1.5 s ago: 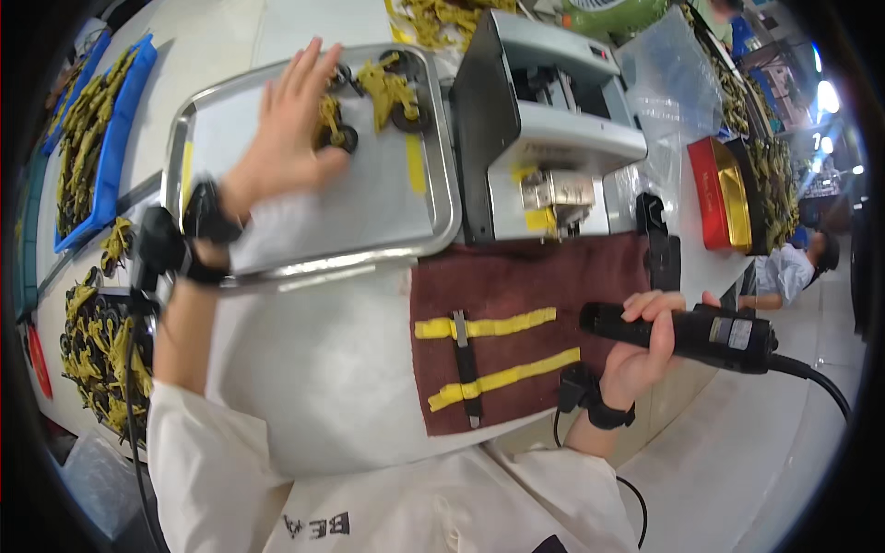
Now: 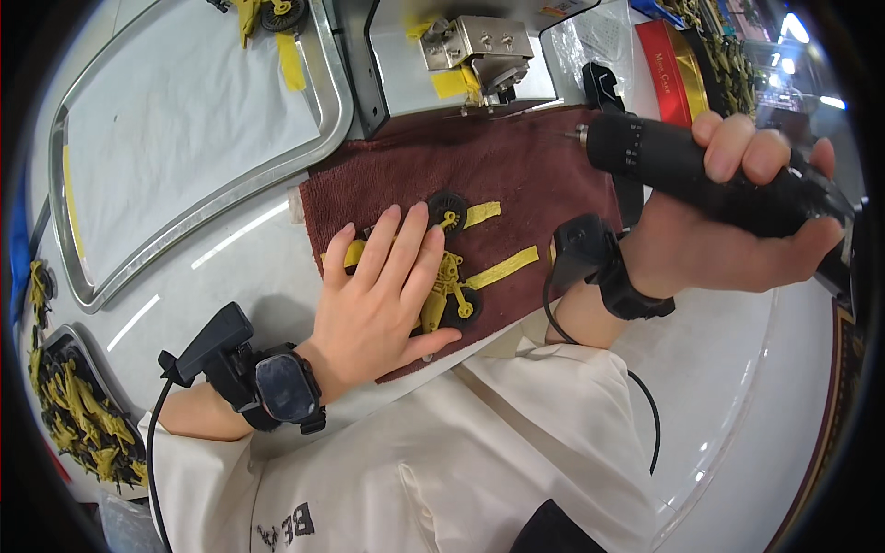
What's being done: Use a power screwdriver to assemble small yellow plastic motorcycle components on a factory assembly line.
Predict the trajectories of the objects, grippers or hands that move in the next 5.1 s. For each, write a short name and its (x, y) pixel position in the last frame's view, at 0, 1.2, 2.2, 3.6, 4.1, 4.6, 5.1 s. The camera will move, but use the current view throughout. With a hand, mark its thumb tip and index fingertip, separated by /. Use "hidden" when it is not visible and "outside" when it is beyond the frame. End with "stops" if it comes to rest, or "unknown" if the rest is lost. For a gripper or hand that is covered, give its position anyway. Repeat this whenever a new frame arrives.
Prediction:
black power screwdriver: (712, 177) (644, 343) (687, 59) (704, 306) (663, 239) (651, 216) (723, 46)
right hand: (831, 269)/(822, 147) (678, 422)/(726, 253) (771, 18)/outside (756, 389)/(794, 198) (590, 248)/(689, 139) (655, 239)/(638, 113) unknown

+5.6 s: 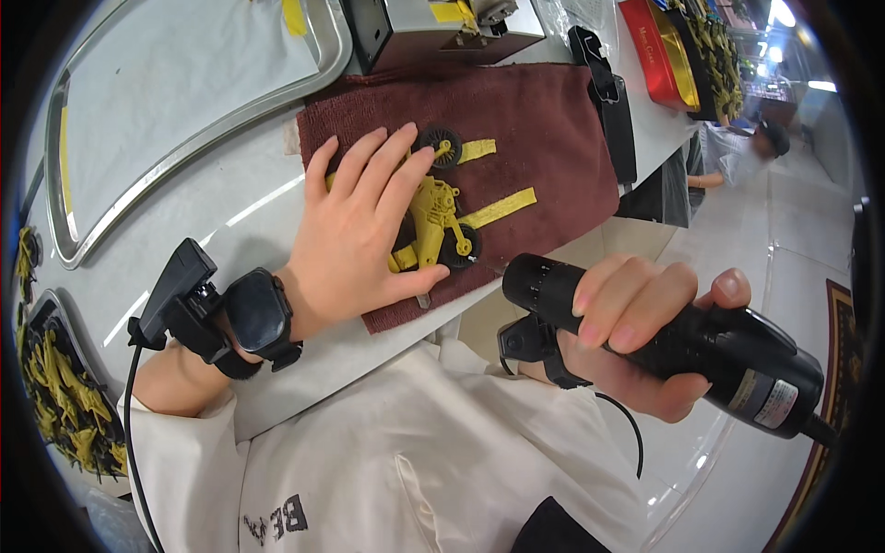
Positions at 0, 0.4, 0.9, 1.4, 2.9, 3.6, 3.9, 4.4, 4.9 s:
black power screwdriver: (671, 339) (665, 289) (736, 100) (691, 244) (660, 116) (652, 135) (654, 143) stops
yellow toy motorcycle: (434, 210) (440, 209) (431, 218) (435, 215) (51, 220) hidden hidden hidden hidden
left hand: (426, 267)/(429, 154) (434, 274)/(437, 154) (430, 285)/(430, 162) (427, 287)/(434, 163) unknown
right hand: (686, 420)/(737, 277) (645, 328)/(684, 206) unknown

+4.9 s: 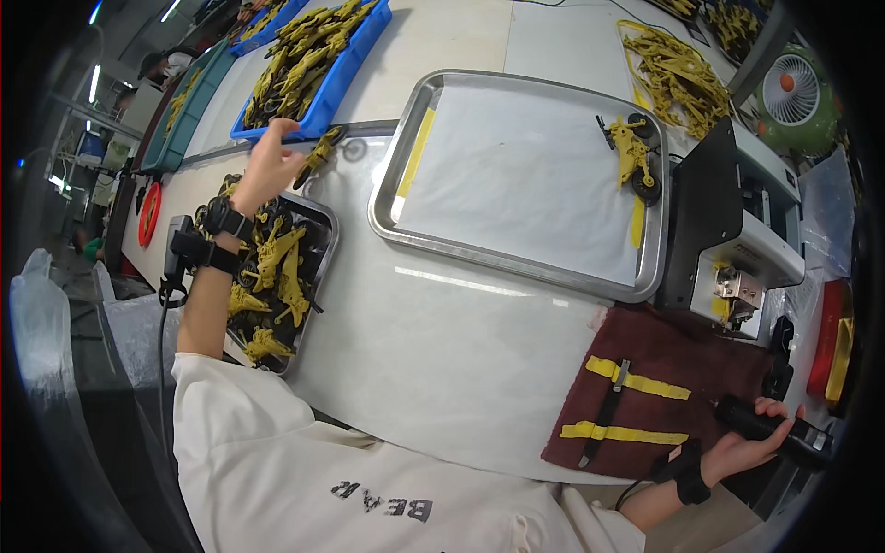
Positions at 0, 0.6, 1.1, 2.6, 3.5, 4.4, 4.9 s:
black power screwdriver: (774, 431) (772, 430) (772, 428) (776, 427) (793, 443) (761, 480) (745, 469)
yellow toy motorcycle: (632, 152) (632, 152) (632, 152) (632, 152) (650, 386) (645, 408) (641, 400)
yellow toy motorcycle: (317, 155) (335, 136) (332, 159) (240, 191) hidden hidden hidden
left hand: (300, 151)/(297, 123) (328, 153)/(315, 100) (319, 207)/(316, 121) (231, 236)/(163, 225) (620, 431)/(671, 362) (613, 448)/(671, 370) (610, 439)/(654, 346)

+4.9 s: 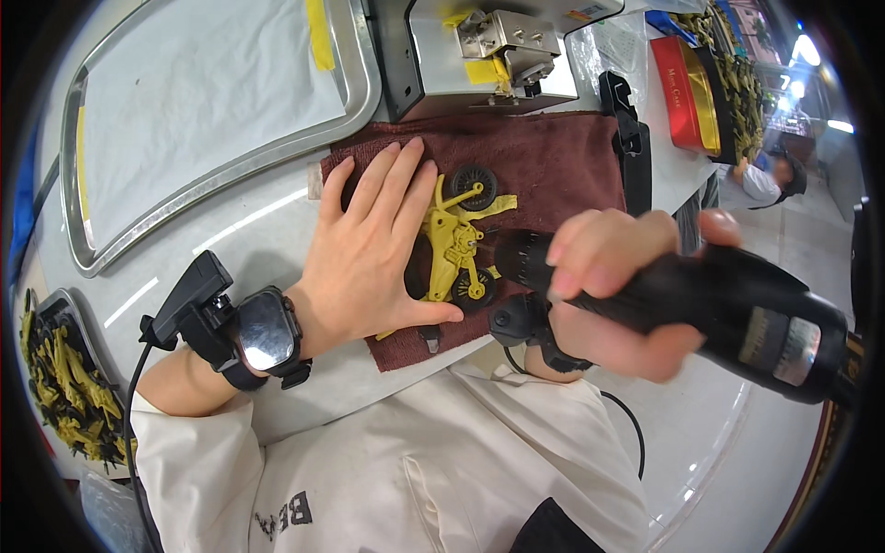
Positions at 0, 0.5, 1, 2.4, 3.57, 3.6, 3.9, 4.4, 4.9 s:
black power screwdriver: (678, 304) (669, 302) (726, 169) (717, 200) (675, 175) (677, 174) (748, 169) (647, 418) (649, 367)
left hand: (447, 305)/(427, 171) (448, 309)/(462, 191) (451, 317)/(463, 189) (450, 319)/(458, 193) (448, 311)/(457, 194) (448, 309)/(458, 194) (450, 312)/(460, 197) (439, 307)/(453, 194) (444, 308)/(463, 192)
right hand: (698, 385)/(723, 198) (647, 375)/(671, 203) (818, 203)/(768, 43) (796, 198)/(745, 60) (635, 167)/(644, 70) (641, 175)/(637, 62) unknown

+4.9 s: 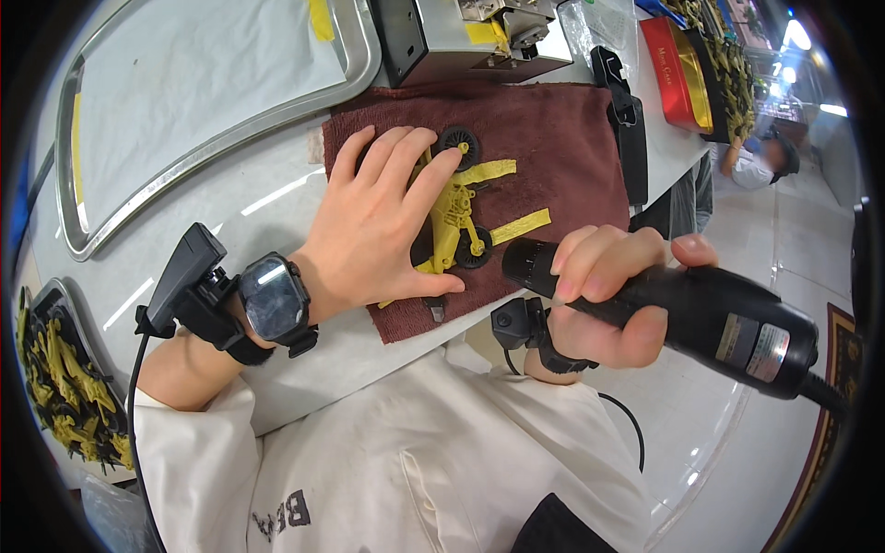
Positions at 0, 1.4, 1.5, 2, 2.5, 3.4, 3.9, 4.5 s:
black power screwdriver: (664, 307) (630, 379) (619, 374) (663, 344) (611, 83) (610, 91) (610, 89) (606, 95)
small steel tray: (72, 376) (72, 376) (72, 376) (72, 376) (72, 376) (72, 376) (86, 395) (90, 397)
left hand: (445, 276)/(460, 153) (442, 272)/(451, 160) (443, 269)/(453, 160) (432, 263)/(443, 155) unknown
right hand: (648, 356)/(708, 236) (590, 446)/(701, 313) (562, 424)/(655, 290) (634, 384)/(700, 273) (630, 66)/(599, 56) (635, 73)/(602, 61) (632, 71)/(599, 61) (640, 76)/(608, 65)

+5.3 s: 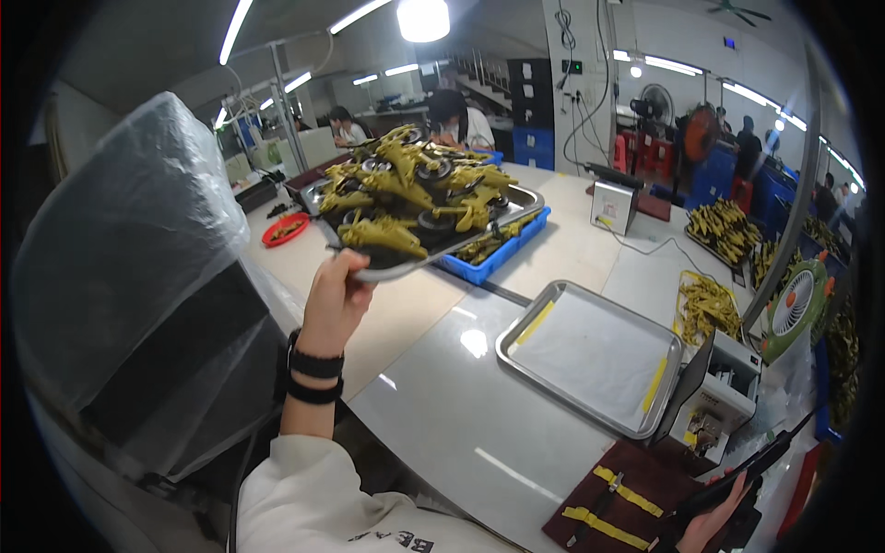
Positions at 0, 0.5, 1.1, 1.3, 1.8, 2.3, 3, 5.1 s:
small steel tray: (415, 214) (349, 2) (155, 58) (130, 73) (156, 41) (284, 15) (413, 361) (422, 354)
yellow toy motorcycle: hidden hidden (561, 323) (561, 323) (561, 323) (561, 323) (561, 323) (371, 55)
left hand: (363, 255)/(356, 268) (262, 12)/(273, 16) (83, 81)/(100, 102) (79, 102)/(99, 119) (118, 57)/(138, 46) (161, 110)/(208, 90) (363, 414)/(373, 414) (375, 70)/(368, 59)

